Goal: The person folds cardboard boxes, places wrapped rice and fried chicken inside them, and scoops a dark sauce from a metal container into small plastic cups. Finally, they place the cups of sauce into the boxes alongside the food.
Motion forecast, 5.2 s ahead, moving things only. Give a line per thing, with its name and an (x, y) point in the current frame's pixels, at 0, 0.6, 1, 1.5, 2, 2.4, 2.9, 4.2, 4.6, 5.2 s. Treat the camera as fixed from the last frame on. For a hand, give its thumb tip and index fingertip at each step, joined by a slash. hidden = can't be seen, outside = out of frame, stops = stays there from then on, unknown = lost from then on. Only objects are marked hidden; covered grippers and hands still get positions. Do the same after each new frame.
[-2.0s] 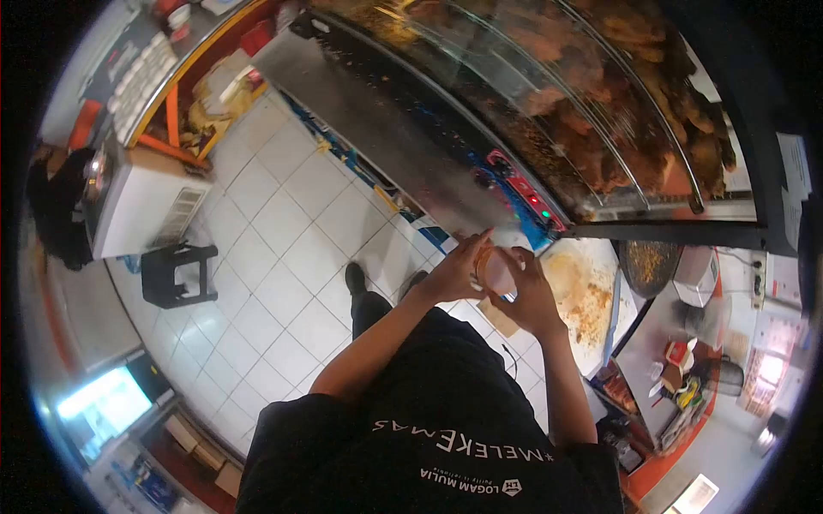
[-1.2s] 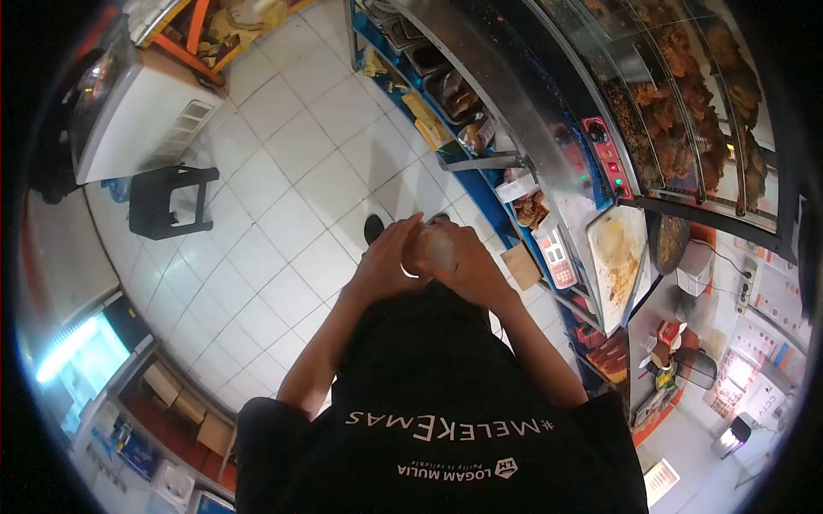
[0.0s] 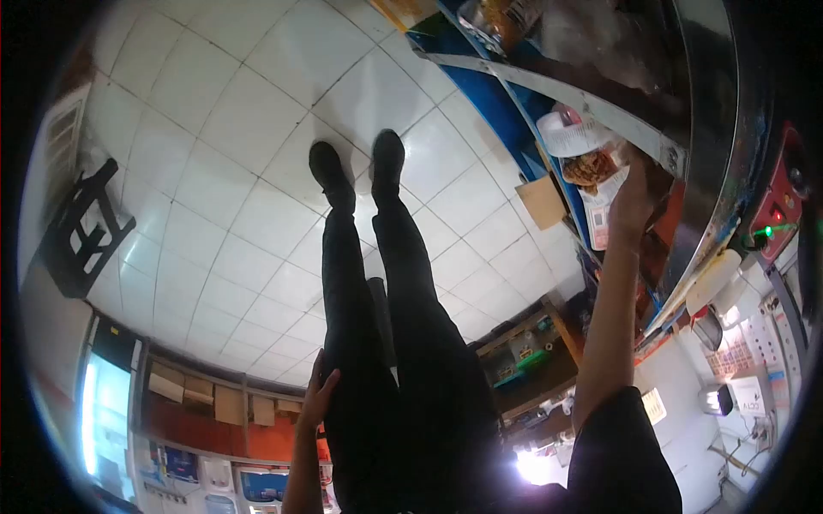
small clear plastic jar: hidden (595, 214) (504, 133) hidden hidden hidden hidden hidden hidden hidden
left hand: (336, 371)/(323, 353) (330, 325)/(328, 317) (341, 325)/(326, 331) (337, 333)/(332, 331) (327, 332)/(327, 332) (327, 337)/(329, 336) (328, 336)/(338, 338) (296, 382)/(292, 359) (354, 380)/(350, 355) (384, 386)/(369, 358)
right hand: (625, 147)/(646, 139) (592, 235)/(623, 214) (508, 177)/(568, 109) outside outside outside (459, 68)/(465, 53) (523, 332)/(520, 325) (688, 342)/(675, 335) (683, 301)/(672, 305)

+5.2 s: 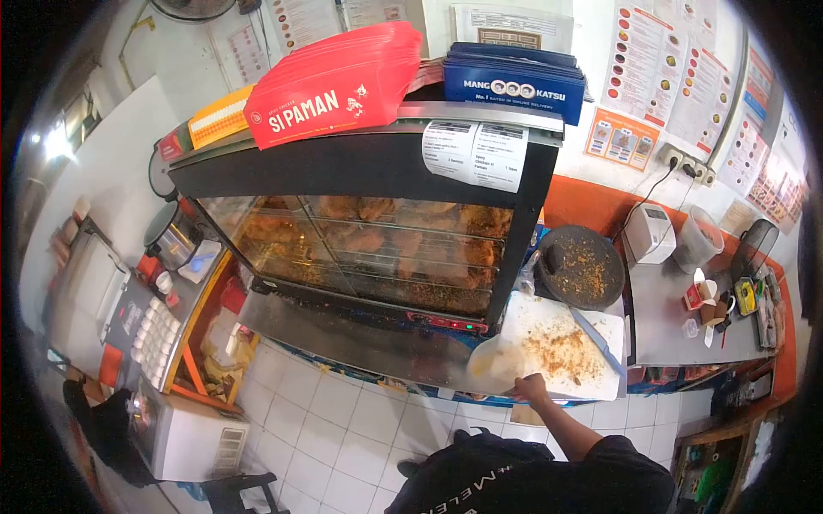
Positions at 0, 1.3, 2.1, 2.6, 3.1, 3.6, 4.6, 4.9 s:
round translucent plastic tub: (494, 365) (419, 353) stops
left hand: (397, 493)/(397, 492) (402, 494)/(403, 489) (211, 452)/(206, 441) (337, 490)/(350, 474) (278, 488)/(291, 480) (245, 481)/(257, 476) (57, 263)/(58, 243) (227, 79)/(247, 57)
right hand: (516, 381)/(514, 390) (487, 440)/(481, 441) (511, 419)/(506, 422) (490, 424)/(487, 420) (474, 454)/(476, 454) (462, 473)/(464, 469) (436, 467)/(433, 470) (450, 469)/(451, 477)

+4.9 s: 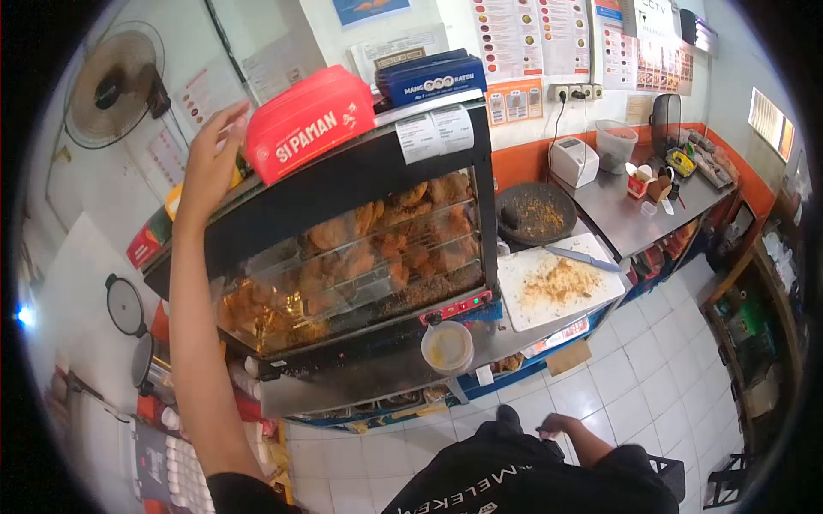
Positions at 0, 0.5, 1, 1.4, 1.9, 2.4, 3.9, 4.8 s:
round translucent plastic tub: (447, 347) (447, 347) (447, 347) (447, 347) (447, 347) (447, 347) (303, 398) (295, 387)
red cardboard takeaway box: hidden hidden hidden hidden hidden (289, 44) outside outside
red cardboard takeaway box: hidden hidden hidden hidden hidden (295, 52) outside outside
left hand: (239, 117)/(243, 105) (307, 79)/(307, 96) (306, 89)/(310, 99) (297, 91)/(302, 99) (302, 93)/(309, 99) (257, 33)/(255, 31) outside outside
right hand: (534, 433)/(540, 439) (577, 431)/(578, 420) (576, 383)/(573, 380) (581, 381)/(574, 380) (576, 370)/(571, 371) (576, 372)/(573, 373) (319, 395)/(320, 397) outside

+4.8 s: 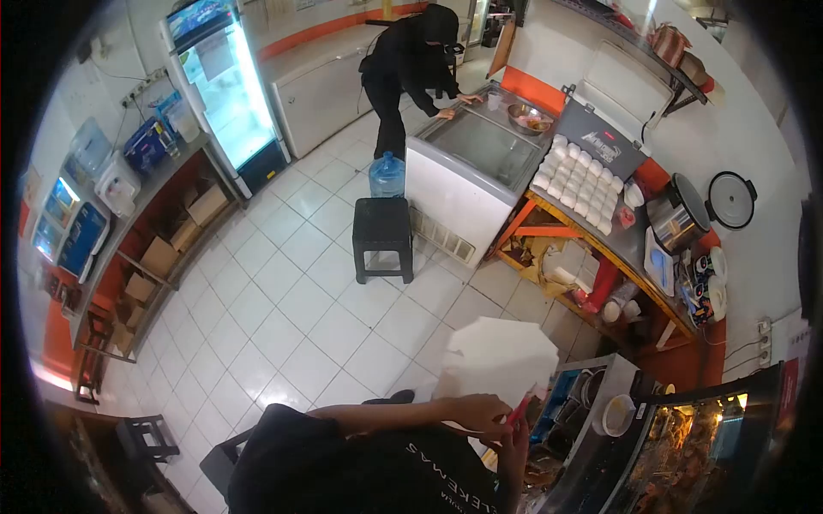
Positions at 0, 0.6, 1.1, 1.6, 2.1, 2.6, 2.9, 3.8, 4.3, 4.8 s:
red cardboard takeaway box: (504, 389) (495, 380) (503, 432) (504, 450) (489, 420) (507, 411) (538, 415) outside outside outside
red cardboard takeaway box: (502, 373) (557, 494) (563, 506) (563, 506) (563, 506) (563, 506) (563, 506) (563, 506) outside outside
left hand: (510, 431)/(502, 426) (484, 385)/(491, 371) (471, 402)/(482, 386) (487, 423)/(503, 416) (483, 386)/(493, 382) (472, 370)/(488, 380) (506, 370)/(510, 382) outside outside outside
right hand: (509, 426)/(521, 411) (526, 510)/(535, 508) (515, 490)/(517, 487) (495, 435)/(512, 430) (462, 428)/(495, 404) (528, 426)/(520, 418) (479, 440)/(511, 427) outside outside outside

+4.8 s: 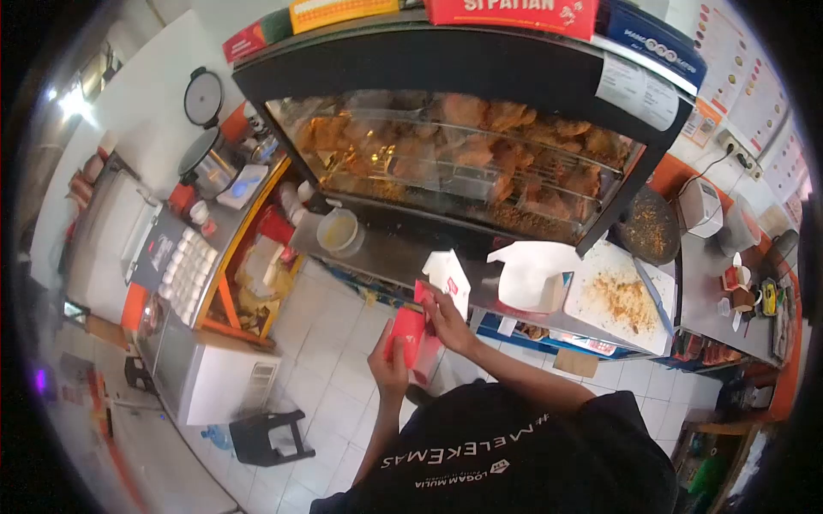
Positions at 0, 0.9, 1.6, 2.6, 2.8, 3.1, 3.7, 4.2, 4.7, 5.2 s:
red cardboard takeaway box: (532, 281) (532, 281) (524, 297) (534, 284) (534, 284) (534, 284) (540, 279) (505, 268) (447, 257) (447, 257)
red cardboard takeaway box: (422, 324) (456, 371) (448, 388) (428, 350) (433, 330) (416, 336) (435, 276) (426, 253) (406, 249) (406, 249)
left hand: (398, 339)/(390, 320) (406, 393)/(408, 380) (404, 387)/(410, 376) (402, 343)/(405, 334) (402, 333)/(407, 323) (399, 328)/(402, 318) (436, 324)/(441, 320) (400, 275)/(405, 266) (362, 303)/(361, 276) (261, 333)/(259, 319)
right hand: (428, 306)/(429, 285) (508, 346)/(502, 339) (512, 309)/(520, 284) (469, 367)/(464, 346) (446, 380)/(437, 355) (448, 372)/(438, 345) (514, 321)/(522, 314) (521, 298)/(532, 289) (495, 310)/(506, 307) (426, 294)/(427, 301)

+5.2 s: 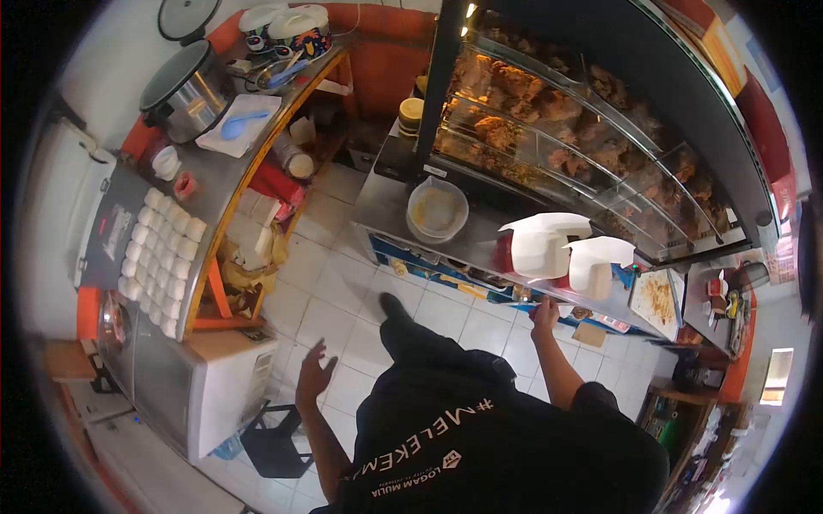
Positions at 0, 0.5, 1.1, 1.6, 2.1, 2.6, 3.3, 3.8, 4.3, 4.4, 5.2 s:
red cardboard takeaway box: (539, 248) (539, 248) (539, 248) (539, 248) (539, 248) (539, 248) (539, 248) (539, 248) (539, 248) (539, 248) (563, 244)
white paper-wrapped rice portion: hidden hidden hidden hidden hidden (100, 268) (144, 287) (351, 322) (552, 254) (542, 257) hidden
white paper-wrapped rice portion: hidden hidden hidden hidden (97, 261) (101, 261) (149, 282) (428, 422) (605, 298) (599, 283) hidden
left hand: (336, 359)/(323, 339) (194, 329)/(191, 317) (87, 299)/(82, 301) (113, 310)/(112, 313) (109, 313)/(110, 315) (118, 330)/(116, 330) (141, 289)/(154, 279) (349, 326)/(354, 310) (551, 258)/(551, 240) (543, 258)/(542, 240) (577, 273)/(574, 259)
right hand: (546, 294)/(541, 299) (402, 291)/(411, 294) (78, 229)/(79, 226) (102, 247)/(95, 245) (97, 266)/(98, 259) (97, 269)/(103, 270) (143, 291)/(153, 279) (421, 423)/(441, 402) (603, 294)/(609, 289) (596, 281)/(604, 274) (664, 279)/(661, 273)

